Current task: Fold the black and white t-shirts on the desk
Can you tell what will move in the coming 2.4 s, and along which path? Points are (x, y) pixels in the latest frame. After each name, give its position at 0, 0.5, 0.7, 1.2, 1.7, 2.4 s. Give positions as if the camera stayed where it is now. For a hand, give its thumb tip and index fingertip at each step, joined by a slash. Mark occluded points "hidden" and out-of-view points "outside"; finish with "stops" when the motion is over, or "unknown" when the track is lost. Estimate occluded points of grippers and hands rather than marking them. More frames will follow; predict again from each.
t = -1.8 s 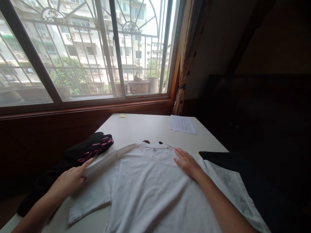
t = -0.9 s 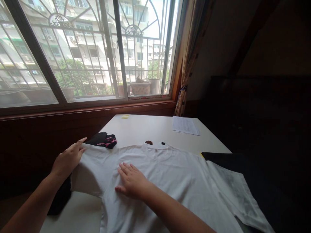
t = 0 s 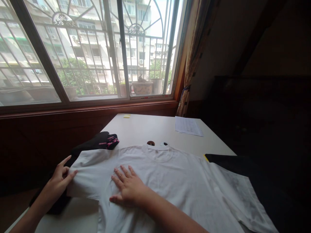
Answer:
left hand: (77, 168)/(71, 157) (74, 173)/(78, 163) (88, 169)/(96, 158) (135, 166)/(134, 156) (136, 159)/(135, 150) (146, 156)/(145, 148)
right hand: (111, 200)/(112, 176) (111, 210)/(110, 184) (115, 209)/(105, 196) (168, 166)/(168, 156) (172, 159)/(171, 152) (171, 159)/(169, 150)

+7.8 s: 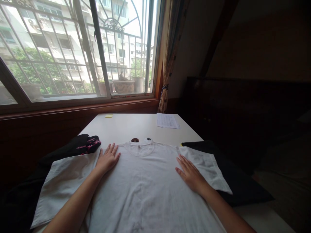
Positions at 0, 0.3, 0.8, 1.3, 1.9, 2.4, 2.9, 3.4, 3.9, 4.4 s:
right hand: (176, 169)/(176, 158) (175, 166)/(176, 155) (170, 153)/(175, 146) (187, 147)/(190, 145) (193, 148)/(194, 148) (191, 146)/(191, 144) (177, 155)/(175, 149) (175, 156)/(175, 148) (190, 157)/(191, 150) (205, 158)/(208, 151)

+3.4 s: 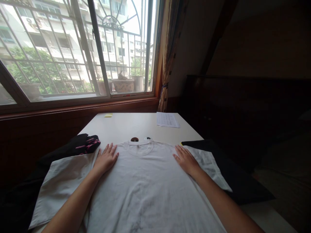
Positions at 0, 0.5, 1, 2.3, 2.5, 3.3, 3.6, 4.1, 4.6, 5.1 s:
left hand: (117, 154)/(116, 146) (117, 154)/(116, 146) (117, 154)/(116, 146) (123, 154)/(125, 146) (129, 152)/(129, 145) (123, 156)/(122, 147) (115, 158)/(113, 150) (119, 157)/(121, 150) (125, 150)/(122, 143) (124, 148)/(121, 142)
right hand: (174, 155)/(175, 147) (190, 156)/(191, 149) (205, 157)/(208, 150) (158, 157)/(159, 147) (149, 150)/(151, 142) (152, 147)/(152, 143) (154, 148)/(153, 144) (154, 150)/(154, 143) (154, 148)/(154, 141) (152, 148)/(151, 141)

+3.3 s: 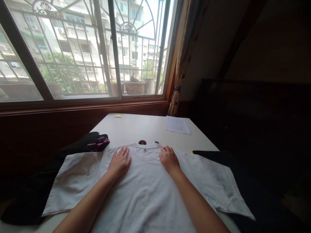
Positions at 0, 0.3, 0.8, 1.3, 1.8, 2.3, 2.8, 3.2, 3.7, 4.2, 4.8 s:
left hand: (130, 158)/(130, 149) (123, 159)/(121, 151) (127, 159)/(128, 151) (133, 152)/(130, 144) stops
right hand: (161, 153)/(161, 149) (162, 154)/(161, 149) (163, 156)/(163, 149) (162, 153)/(162, 146) (160, 154)/(160, 146) (164, 154)/(166, 146) (169, 154)/(170, 147) (169, 154)/(170, 147) (177, 153)/(177, 146) (228, 171)/(238, 169) (225, 172)/(228, 163)

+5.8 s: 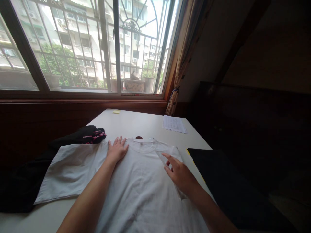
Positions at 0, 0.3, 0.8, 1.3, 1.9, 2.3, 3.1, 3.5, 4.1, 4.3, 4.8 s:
white t-shirt: (142, 185) (141, 185) (141, 186) (140, 184) (140, 180) (140, 178) (140, 178) (140, 177) (139, 179) stops
left hand: (128, 145)/(126, 138) (128, 145)/(125, 138) (130, 145)/(132, 140) (171, 152)/(171, 147) (176, 148)/(175, 141) (177, 148)/(176, 142) (185, 165)/(183, 154) (185, 162)/(184, 151) (177, 167)/(178, 155) (158, 170)/(162, 158) (130, 169)/(135, 157)
right hand: (167, 167)/(162, 154) (176, 169)/(170, 163) (192, 195)/(188, 180) (200, 195)/(195, 188) (201, 196)/(194, 192) (200, 197)/(196, 197) (199, 200)/(195, 202) (197, 203)/(190, 195) (197, 204)/(187, 195) (197, 203)/(188, 196) (180, 180)/(176, 167)

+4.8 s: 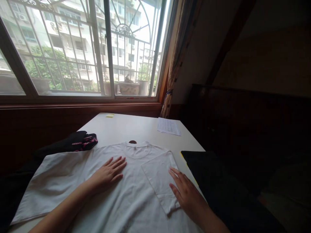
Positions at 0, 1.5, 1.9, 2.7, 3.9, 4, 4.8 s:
white t-shirt: (131, 189) (131, 193) (131, 196) hidden (136, 200) (136, 200) (133, 199)
left hand: (122, 176)/(128, 164) (115, 165)/(118, 154) (105, 178)/(112, 165) unknown
right hand: (172, 186)/(168, 172) (159, 161)/(163, 153) (161, 162)/(163, 153) (162, 161)/(163, 153) (163, 161)/(163, 154) (163, 161)/(163, 154) (138, 161)/(136, 156)

